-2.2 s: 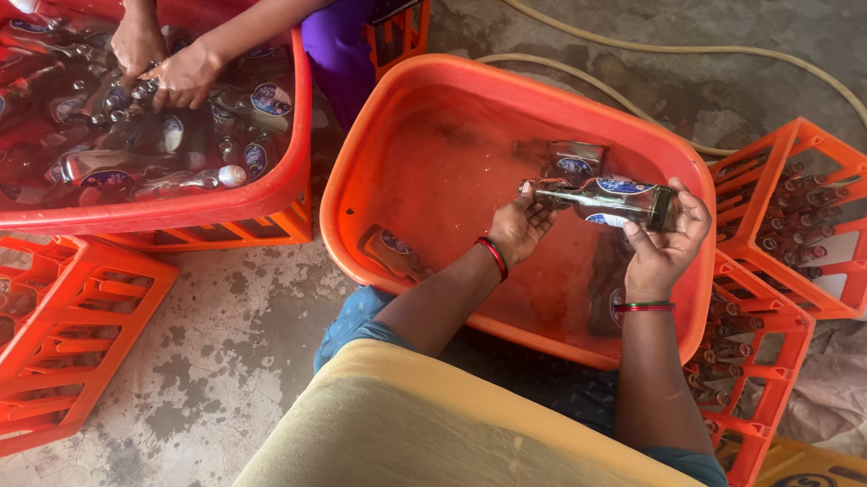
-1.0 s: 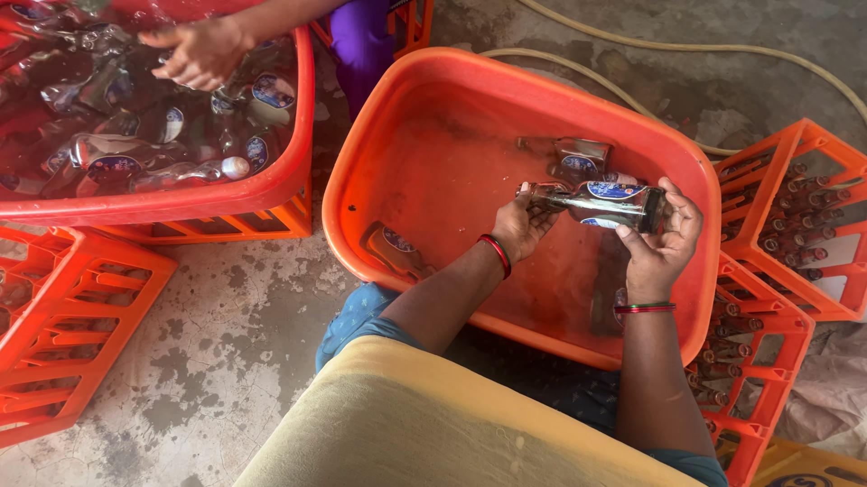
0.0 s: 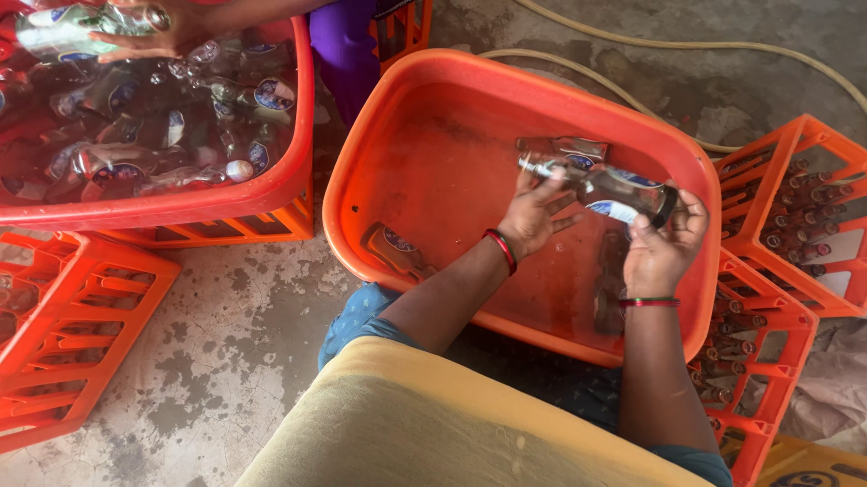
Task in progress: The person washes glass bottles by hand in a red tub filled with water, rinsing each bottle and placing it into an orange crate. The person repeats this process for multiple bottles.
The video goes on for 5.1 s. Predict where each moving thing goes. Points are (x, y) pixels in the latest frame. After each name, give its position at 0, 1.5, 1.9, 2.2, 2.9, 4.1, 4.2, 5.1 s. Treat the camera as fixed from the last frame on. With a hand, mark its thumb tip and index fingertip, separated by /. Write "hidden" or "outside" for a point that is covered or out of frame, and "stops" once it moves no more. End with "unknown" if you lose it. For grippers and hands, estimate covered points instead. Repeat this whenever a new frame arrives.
glass bottle with blue label: (606, 189) (648, 362) hidden hidden hidden hidden hidden hidden
glass bottle with blue label: (396, 252) (407, 256) (424, 253) (496, 210) (557, 206) (556, 204) (608, 221) (577, 206)
left hand: (554, 179)/(544, 167) (396, 225)/(397, 203) (407, 249)/(409, 227) (479, 231)/(477, 199) (534, 169)/(511, 143) (521, 171)/(532, 174) (529, 176)/(535, 178) (533, 180)/(534, 174)
right hand: (637, 214)/(682, 192) (634, 356)/(652, 355) (685, 338)/(683, 340) (717, 272)/(715, 265) (598, 209)/(588, 211) (624, 207)/(616, 203) (640, 207)/(624, 210) (628, 203)/(607, 204)

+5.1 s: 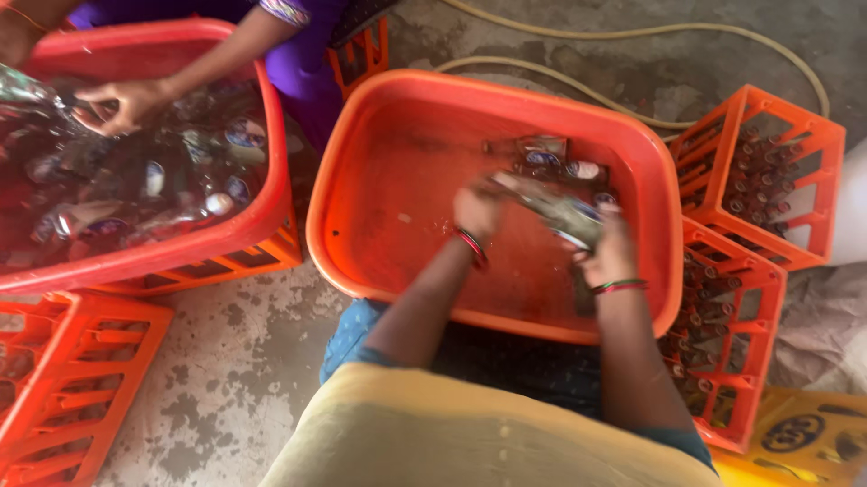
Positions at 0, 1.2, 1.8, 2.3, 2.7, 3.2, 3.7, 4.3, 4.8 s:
glass bottle with blue label: (555, 211) (566, 211) (548, 210) (554, 191) (544, 197) (545, 195) stops
left hand: (510, 189)/(511, 183) (493, 176)/(499, 172) (510, 179)/(510, 168) (509, 170)/(512, 141) (501, 163)/(503, 149) (493, 166)/(495, 162) (490, 166)/(490, 167) (486, 168)/(486, 175) (483, 166)/(487, 174)
right hand: (604, 201)/(585, 204) (601, 207)/(580, 211) (596, 203)/(575, 211) (605, 200)/(596, 195) (604, 195)/(555, 214) (606, 188)/(579, 197) (620, 183)/(583, 194) (627, 184)/(581, 194) (630, 183)/(581, 196)

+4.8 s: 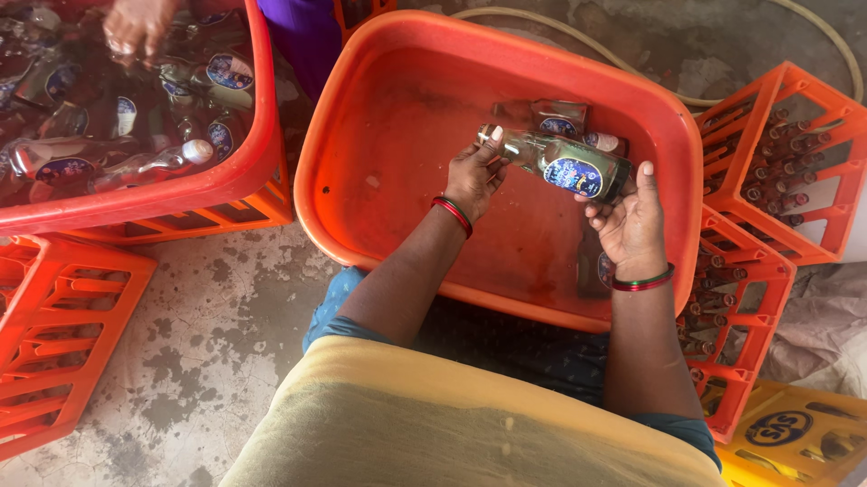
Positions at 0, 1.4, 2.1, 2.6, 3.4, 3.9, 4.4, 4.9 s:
glass bottle with blue label: (565, 165) (567, 160) (565, 164) (566, 165) (595, 175) (614, 178) (619, 177) (615, 165)
left hand: (496, 132)/(498, 141) (498, 130)/(499, 139) (497, 134)/(482, 141) (497, 135)/(487, 145) (523, 151)/(518, 163) (538, 160)/(542, 172) (539, 162)/(546, 174) (533, 147)/(539, 147)
right hand: (655, 164)/(598, 173) (618, 176)/(609, 170) (615, 184)/(609, 171) (618, 176)/(611, 173) (655, 165)/(647, 177) (668, 163)/(669, 173) (668, 164)/(673, 168) (690, 164)/(674, 176)

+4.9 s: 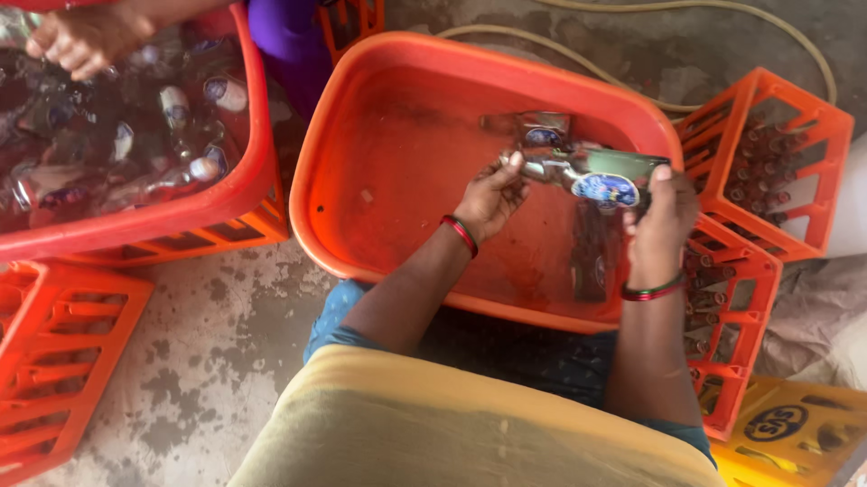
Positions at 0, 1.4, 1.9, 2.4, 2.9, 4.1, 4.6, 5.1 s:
glass bottle with blue label: (596, 177) (592, 346) hidden hidden hidden hidden hidden hidden
glass bottle with blue label: (589, 260) (589, 260) (584, 259) (591, 210) (545, 211) (545, 217) (532, 215) (533, 207)
left hand: (518, 163)/(525, 163) (552, 208)/(543, 189) (563, 238)/(550, 197) (567, 199)/(550, 141) (486, 175)/(481, 182) (501, 187)/(503, 197) (491, 179)/(498, 187) (484, 177)/(492, 192)
right hand: (665, 173)/(652, 185) (585, 344)/(593, 333) (608, 324)/(614, 323) (608, 210)/(611, 210) (609, 198)/(607, 198) (609, 204)/(594, 205) (606, 203)/(591, 208) (608, 196)/(594, 201)

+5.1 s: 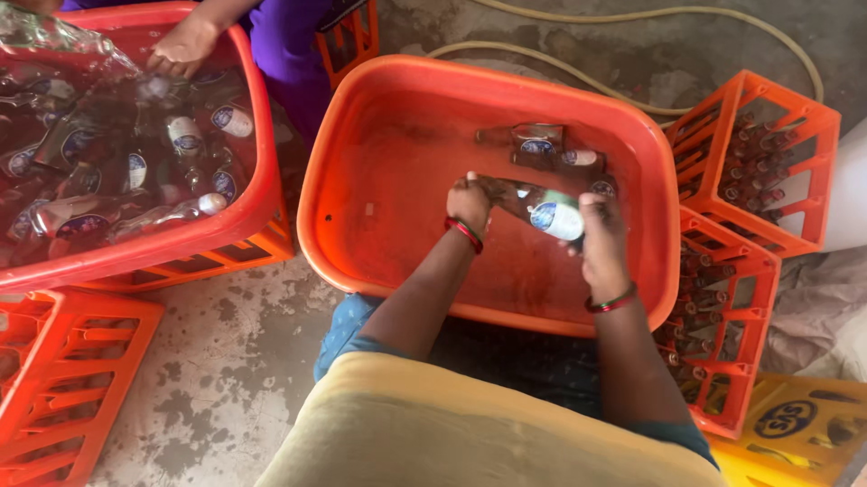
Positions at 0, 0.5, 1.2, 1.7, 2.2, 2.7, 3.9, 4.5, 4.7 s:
glass bottle with blue label: (539, 208) (536, 210) (560, 197) (558, 189) (574, 180) stops
left hand: (489, 180)/(498, 194) (483, 180)/(498, 194) (500, 162)/(490, 162) (477, 161)/(492, 153) (487, 169)/(500, 166) (488, 173)/(502, 174) stops
right hand: (612, 193)/(598, 198) (600, 194)/(585, 199) (610, 184)/(590, 195) (574, 223)/(609, 176) (590, 214)/(643, 178) stops

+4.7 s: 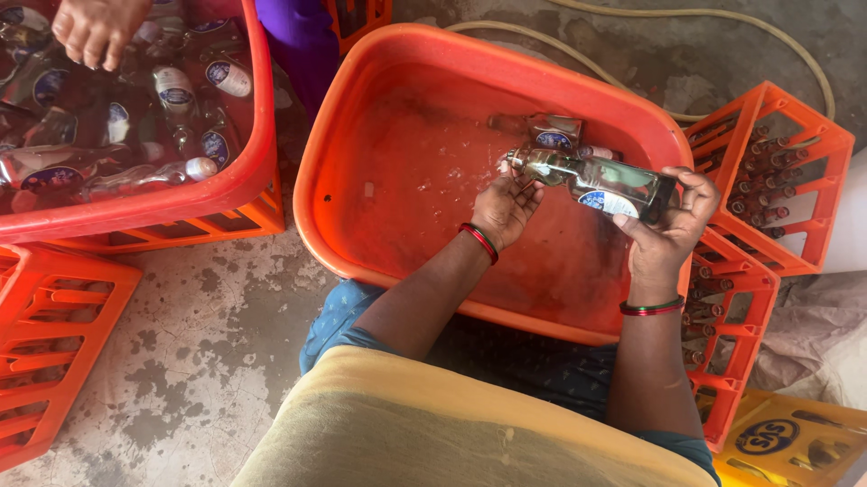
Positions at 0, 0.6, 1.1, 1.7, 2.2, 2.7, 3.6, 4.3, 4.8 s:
left hand: (506, 163)/(520, 173) (506, 170)/(523, 172) (509, 167)/(526, 173) (511, 173)/(525, 175) (510, 169)/(530, 173) (509, 167)/(527, 175) (512, 164)/(525, 187) (519, 165)/(544, 177) (519, 164)/(544, 176)
right hand: (614, 216)/(682, 184) (612, 216)/(681, 183) (614, 216)/(683, 183) (615, 216)/(685, 185) (616, 217)/(686, 185) (615, 216)/(685, 185) (618, 217)/(670, 173) (613, 206)/(653, 155) (609, 204)/(652, 151)

